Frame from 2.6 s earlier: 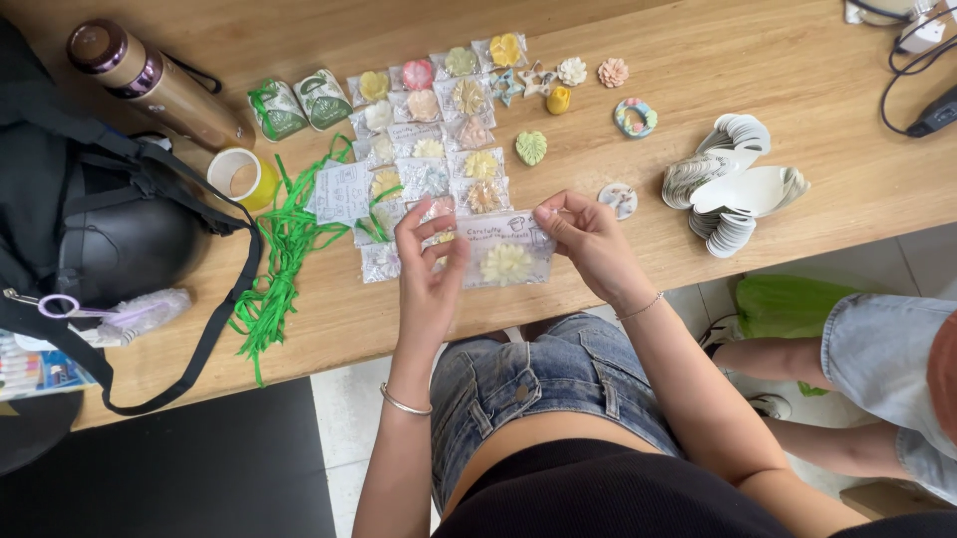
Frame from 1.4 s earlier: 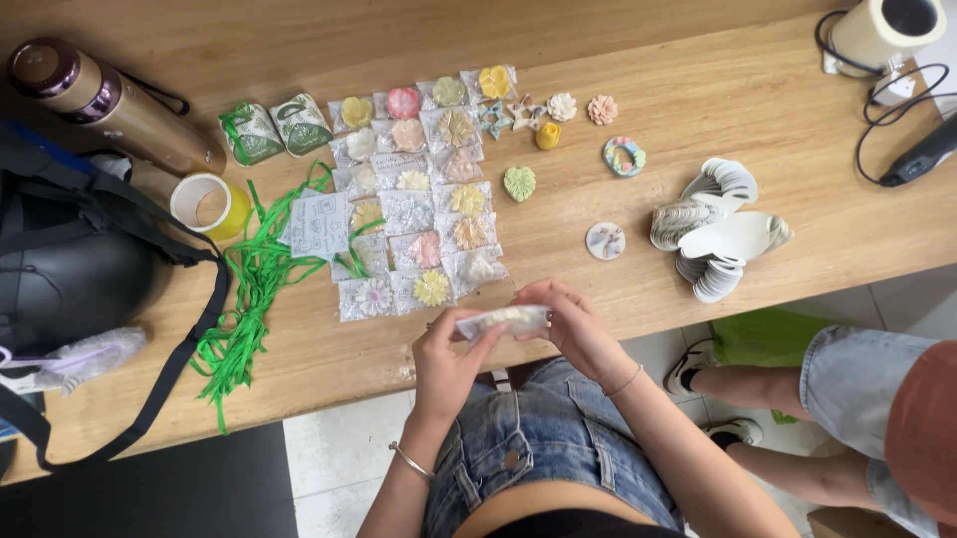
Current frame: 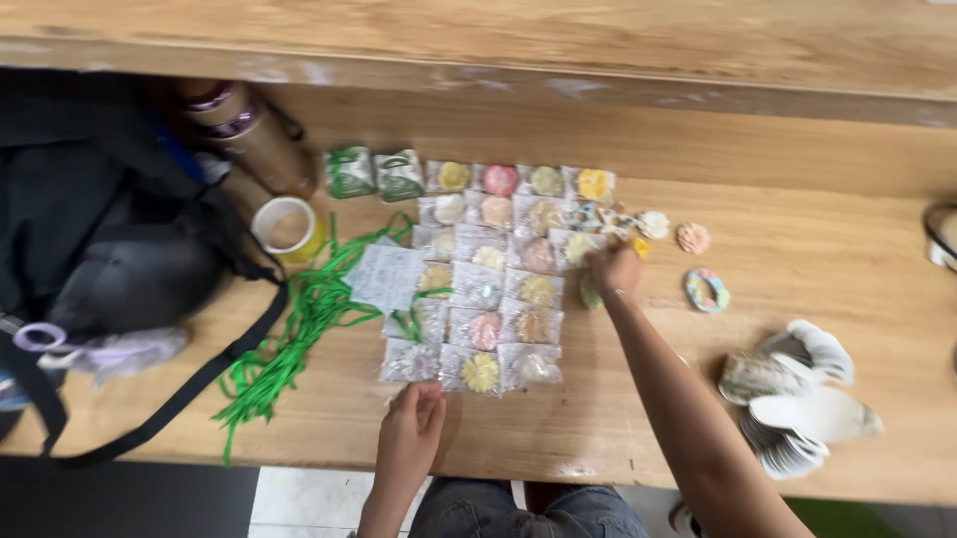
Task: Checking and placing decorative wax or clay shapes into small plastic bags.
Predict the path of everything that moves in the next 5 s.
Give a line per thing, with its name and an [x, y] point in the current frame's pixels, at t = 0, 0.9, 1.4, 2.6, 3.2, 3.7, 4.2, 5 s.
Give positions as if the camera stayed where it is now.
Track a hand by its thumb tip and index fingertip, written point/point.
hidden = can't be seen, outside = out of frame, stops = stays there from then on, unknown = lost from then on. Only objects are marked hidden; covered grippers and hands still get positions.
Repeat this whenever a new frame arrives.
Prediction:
bagged pale yellow flower: [577, 250] [571, 272] stops
clear plastic bag with printed paper insert: [384, 276] [375, 264] [451, 327] [514, 403] [525, 408] [525, 413] [512, 409] [495, 395]
left hand: [442, 401]/[437, 390] [389, 276]/[386, 281] [425, 356]/[407, 368] [474, 421]/[487, 395] [544, 445]/[524, 397] [539, 443]/[521, 398] [528, 430]/[510, 398] [506, 414]/[473, 395]
right hand: [588, 254]/[609, 250] [539, 388]/[538, 376] [490, 391]/[501, 347] [549, 408]/[542, 386] [553, 412]/[537, 392] [547, 422]/[534, 394] [561, 416]/[541, 388] [555, 409]/[555, 396]

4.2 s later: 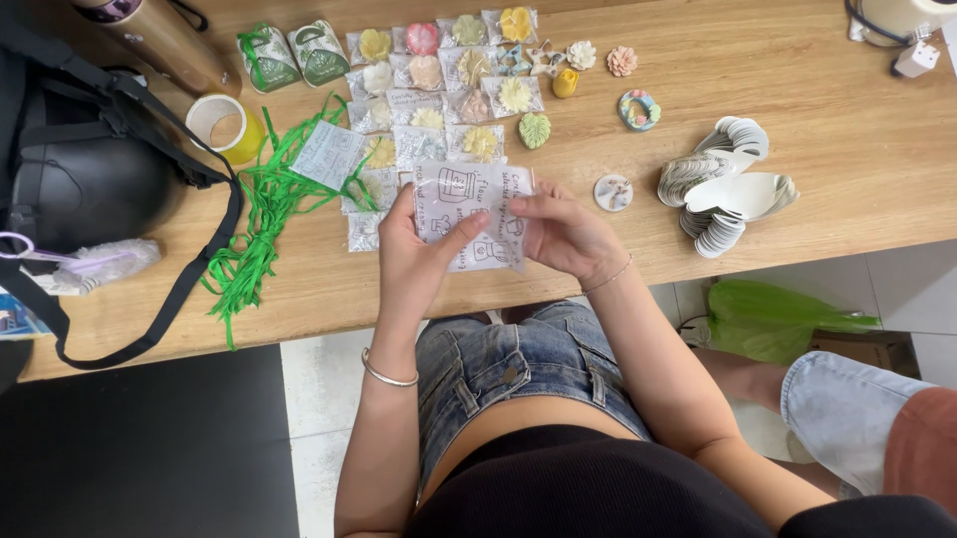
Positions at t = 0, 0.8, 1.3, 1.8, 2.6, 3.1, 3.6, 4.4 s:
clear plastic bag with printed paper insert: [473, 217] [457, 211] [459, 208] [463, 217] [499, 236] [478, 246] [460, 250] [475, 201]
light blue hollow star ornament: [513, 60] [513, 60] [513, 60] [513, 60] [513, 60] [513, 60] [531, 54] [573, 33]
left hand: [485, 217]/[465, 194] [465, 212]/[430, 199] [458, 214]/[429, 194] [471, 222]/[436, 204] [505, 278]/[486, 171] [497, 273]/[455, 190] [483, 271]/[438, 199] [509, 222]/[460, 141]
right hand: [515, 203]/[495, 183] [512, 206]/[511, 196] [504, 211]/[506, 205] [520, 206]/[528, 210] [512, 212]/[489, 227] [566, 111]/[566, 111] [515, 87]/[541, 67] [570, 75]/[590, 34]

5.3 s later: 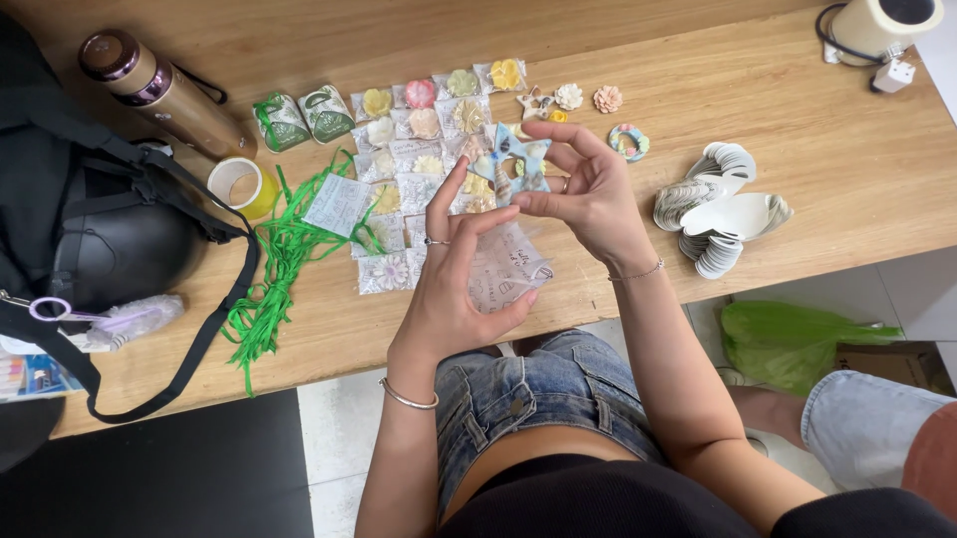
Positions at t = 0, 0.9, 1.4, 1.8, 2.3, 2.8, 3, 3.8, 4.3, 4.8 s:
clear plastic bag with printed paper insert: [504, 269] [523, 283] [524, 277] [527, 276] [531, 283] [540, 291] [548, 292] [551, 296] [546, 294] [544, 293]
light blue hollow star ornament: [511, 164] [536, 153] [526, 148] [528, 150] [523, 149] [525, 146] [523, 147] [526, 161] stops
left hand: [533, 291]/[510, 207] [548, 309]/[538, 230] [544, 306]/[537, 225] [544, 303]/[536, 227] [546, 309]/[539, 240] [551, 315]/[551, 247] [556, 317]/[561, 246] [557, 320]/[569, 260] [550, 317]/[560, 254] [550, 312]/[557, 248]
right hand: [521, 201]/[527, 129] [560, 171]/[553, 122] [545, 174]/[546, 122] [543, 179]/[550, 116] [550, 167]/[537, 140] [552, 161]/[531, 143] [550, 164]/[543, 111] [569, 148]/[497, 139] [565, 154]/[505, 140] [562, 158]/[499, 150]

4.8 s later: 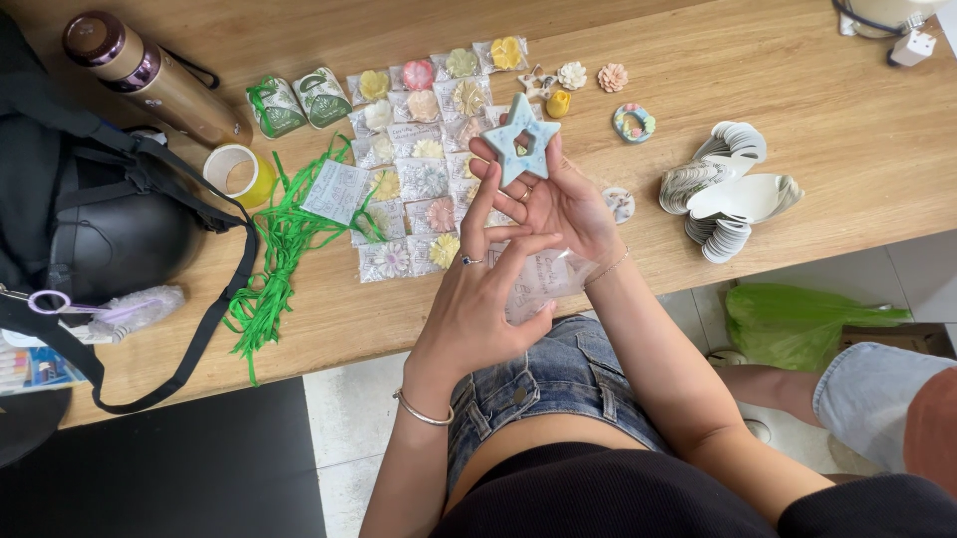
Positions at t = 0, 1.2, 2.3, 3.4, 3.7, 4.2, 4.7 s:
clear plastic bag with printed paper insert: [546, 282] [541, 279] [508, 274] [463, 267] [461, 264] [464, 266] [438, 262]
light blue hollow star ornament: [523, 142] [522, 142] [499, 165] [475, 161] [479, 163] [502, 171] [543, 139]
left hand: [552, 301]/[559, 236] [545, 305]/[556, 242] [535, 301]/[501, 202] [477, 279]/[464, 181] [472, 272]/[462, 182] [477, 285]/[475, 187] [451, 278]/[400, 172]
right hand: [564, 139]/[496, 131] [561, 146]/[502, 134] [501, 205]/[525, 124] [506, 208]/[500, 206] [536, 163]/[541, 125] [539, 170]/[515, 150] [574, 159]/[550, 119]

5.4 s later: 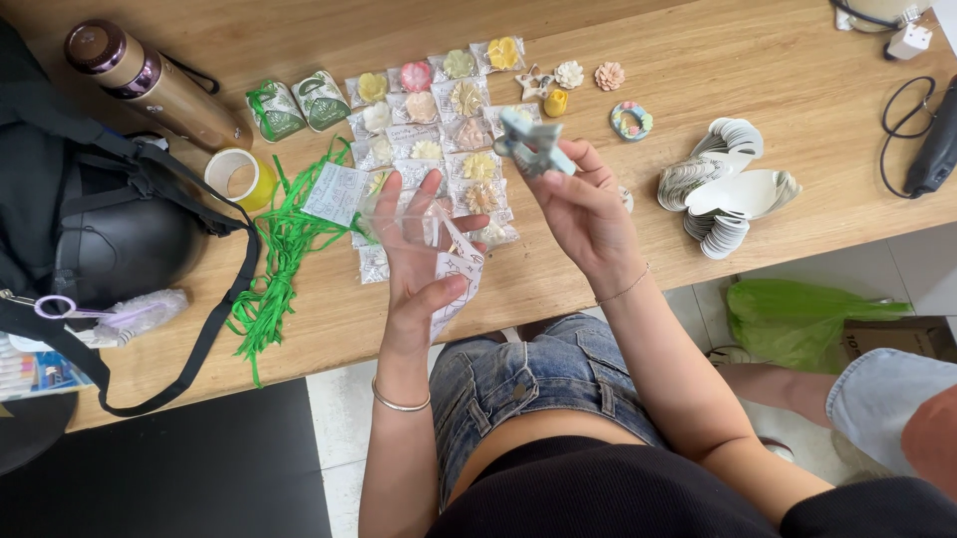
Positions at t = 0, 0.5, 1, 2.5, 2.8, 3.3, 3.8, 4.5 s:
clear plastic bag with printed paper insert: [446, 265] [451, 262] [464, 240] [473, 283] [471, 277] [474, 270] [472, 252] [471, 236]
light blue hollow star ornament: [534, 143] [506, 161] [501, 163] [483, 233] [484, 224] [480, 226] [480, 226] [478, 236]
left hand: [462, 285]/[393, 173] [466, 285]/[408, 173] [508, 265]/[416, 169] [482, 334]/[452, 207] [487, 337]/[444, 205] [495, 321]/[435, 191] [479, 306]/[422, 182] [511, 285]/[420, 169]
right hand: [556, 179]/[560, 144] [518, 196]/[534, 170] [524, 181]/[530, 162] [506, 210]/[500, 212] [511, 201]/[505, 207] [510, 203]/[504, 207] [514, 207]/[506, 206] [504, 223]/[493, 214]

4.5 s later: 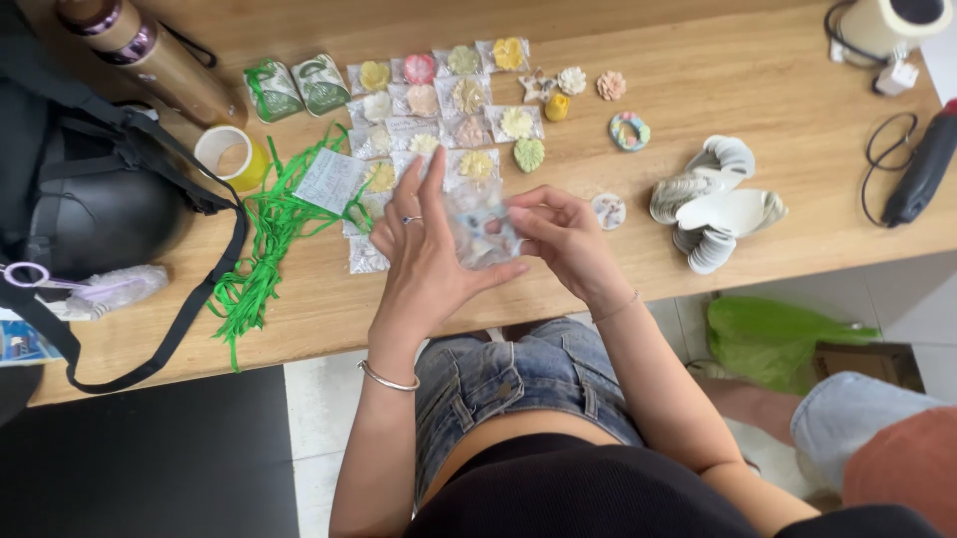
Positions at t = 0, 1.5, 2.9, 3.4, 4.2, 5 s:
clear plastic bag with printed paper insert: [481, 227] [507, 203] [534, 229] [516, 217] [518, 245] [529, 262]
light blue hollow star ornament: [487, 229] [514, 192] [534, 244] [516, 227] [523, 253] [533, 264]
left hand: [518, 280]/[439, 155] [534, 229]/[522, 182] [507, 220]/[507, 168] [483, 190]/[498, 198] [532, 265]/[530, 228] [513, 269]/[519, 238]
right hand: [516, 217]/[505, 207] [608, 161]/[562, 176] [557, 222]/[562, 195] [560, 195]/[570, 147] [543, 219]/[538, 220] [555, 248]/[555, 236]

